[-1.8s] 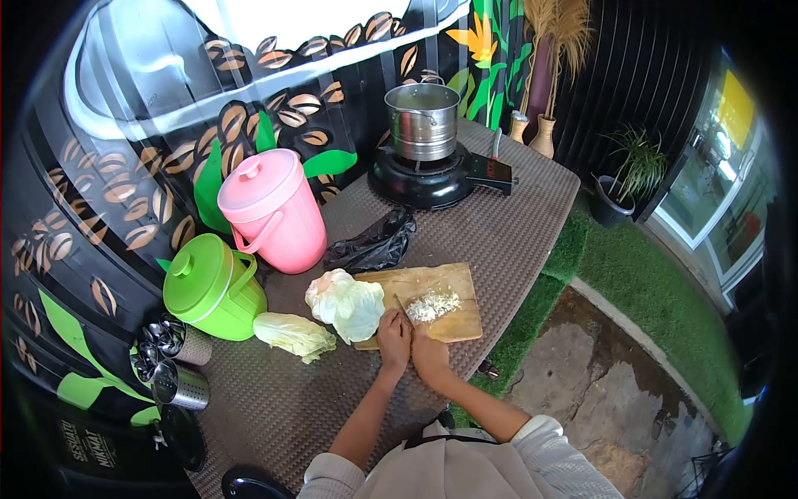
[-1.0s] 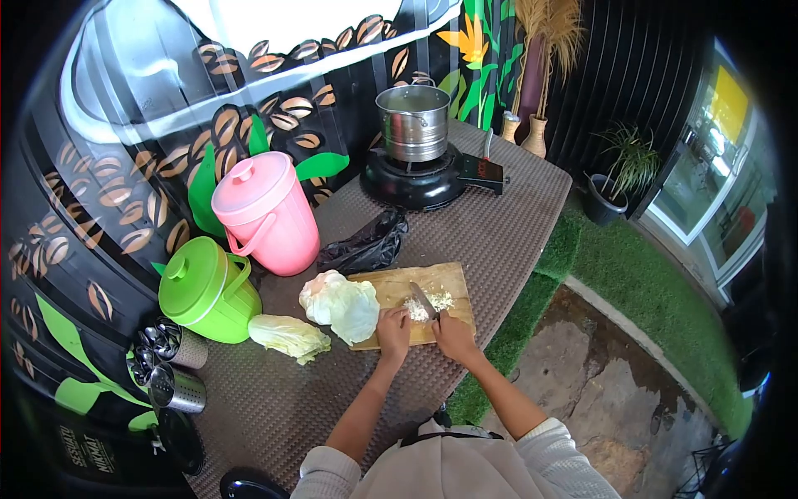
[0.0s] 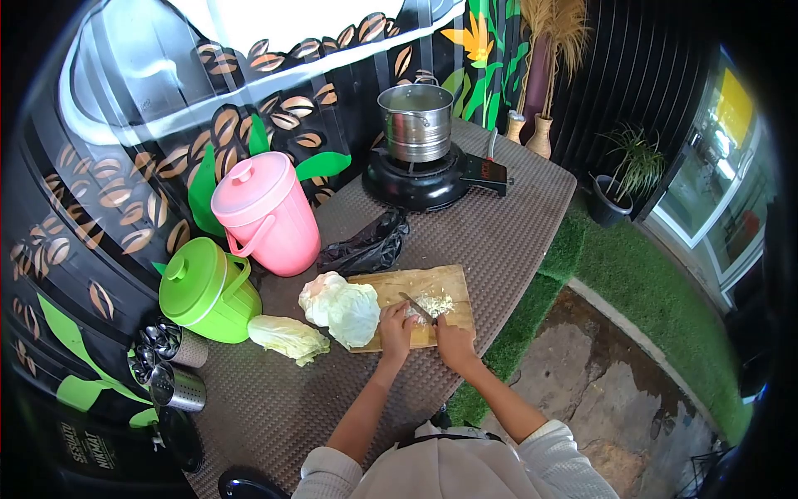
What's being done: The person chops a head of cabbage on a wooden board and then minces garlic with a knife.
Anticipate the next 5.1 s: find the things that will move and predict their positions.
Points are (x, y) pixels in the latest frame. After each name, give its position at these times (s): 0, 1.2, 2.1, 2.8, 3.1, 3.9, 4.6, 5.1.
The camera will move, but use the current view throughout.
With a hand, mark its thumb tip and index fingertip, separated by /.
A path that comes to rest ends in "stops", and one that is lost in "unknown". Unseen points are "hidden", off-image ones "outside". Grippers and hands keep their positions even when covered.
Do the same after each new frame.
right hand: (435, 329)/(443, 327) (432, 347)/(436, 342) (430, 340)/(436, 338) (433, 336)/(437, 328) (430, 335)/(434, 327) (434, 338)/(438, 334) (438, 324)/(443, 317) (432, 331)/(438, 317)

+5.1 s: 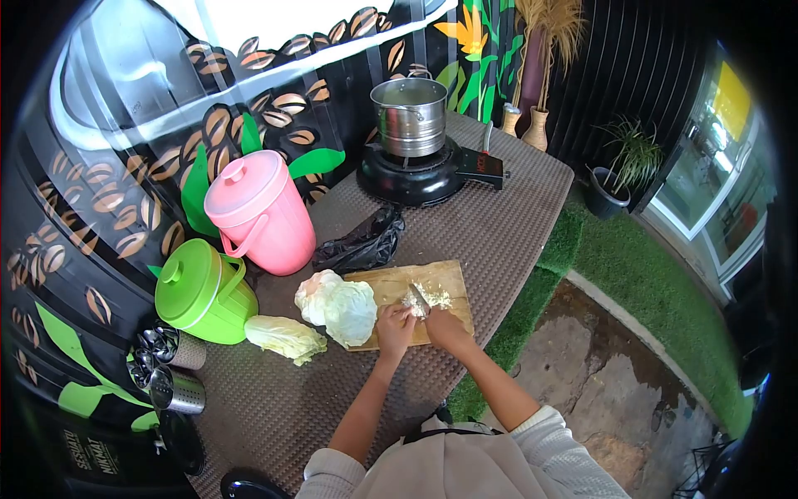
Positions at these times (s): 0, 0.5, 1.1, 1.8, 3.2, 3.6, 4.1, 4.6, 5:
left hand: (413, 313)/(412, 308) (412, 313)/(411, 309) (412, 313)/(410, 309) (407, 307)/(406, 302) (404, 308)/(402, 301) (396, 303)/(395, 288) (403, 314)/(403, 303) (403, 313)/(403, 308) (401, 315)/(397, 309)

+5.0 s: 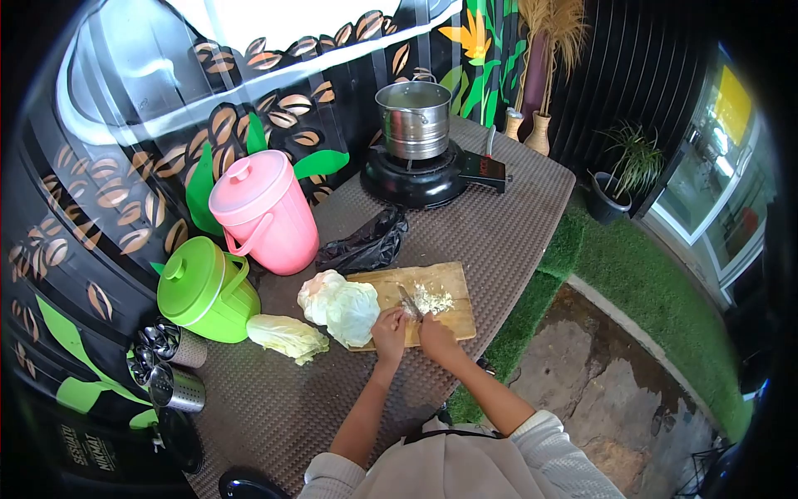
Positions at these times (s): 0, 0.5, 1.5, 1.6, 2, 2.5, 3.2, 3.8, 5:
kitchen knife with black handle: (413, 306) (409, 304) (436, 304) (429, 304) (423, 305) (418, 306) (417, 306) (419, 305) (435, 285)
left hand: (404, 315)/(400, 310) (403, 309)/(401, 306) (411, 309)/(410, 303) (409, 309)/(407, 301) (412, 308)/(410, 299) (412, 309)/(411, 303) (408, 315)/(407, 305) (408, 315)/(409, 306) (409, 290)/(410, 279)
right hand: (424, 334)/(432, 321) (421, 328)/(427, 318) (443, 324)/(452, 324) (438, 322)/(447, 322) (434, 328)/(441, 324) (426, 339)/(432, 333) (426, 338)/(431, 328) (434, 334)/(437, 328) (442, 295)/(454, 300)

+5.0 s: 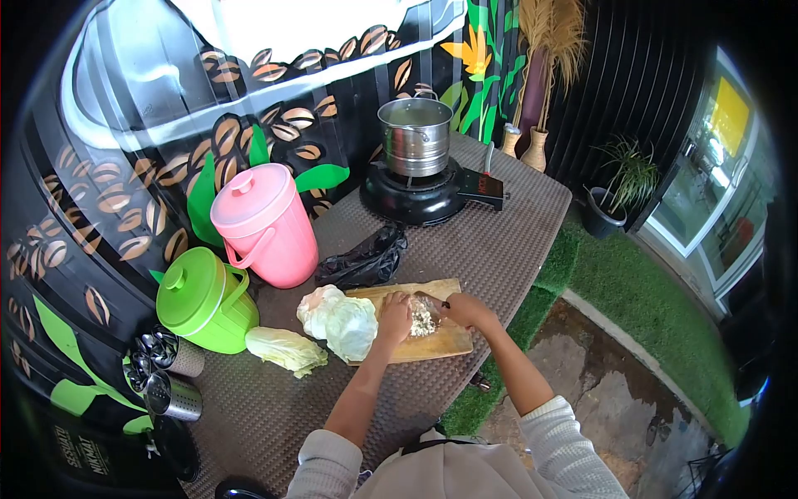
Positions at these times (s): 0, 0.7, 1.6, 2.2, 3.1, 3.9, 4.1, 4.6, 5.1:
kitchen knife with black handle: (434, 302) (427, 318) (421, 324) (435, 331) (438, 329) (443, 332) (442, 333) (437, 334) (442, 338)
left hand: (408, 306)/(409, 295) (404, 322)/(404, 314) (404, 325)/(407, 319) (427, 353)/(431, 335) (439, 351)/(445, 337) (420, 327)/(417, 323) (415, 326)/(416, 322) (442, 353)/(447, 338) (430, 339)/(431, 321)
right hand: (440, 312)/(452, 316) (435, 348)/(441, 337) (429, 355)/(434, 347) (442, 345)/(444, 357) (445, 344)/(444, 355) (455, 349)/(459, 349) (451, 347)/(460, 350) (446, 353)/(455, 345) (452, 357)/(463, 350)

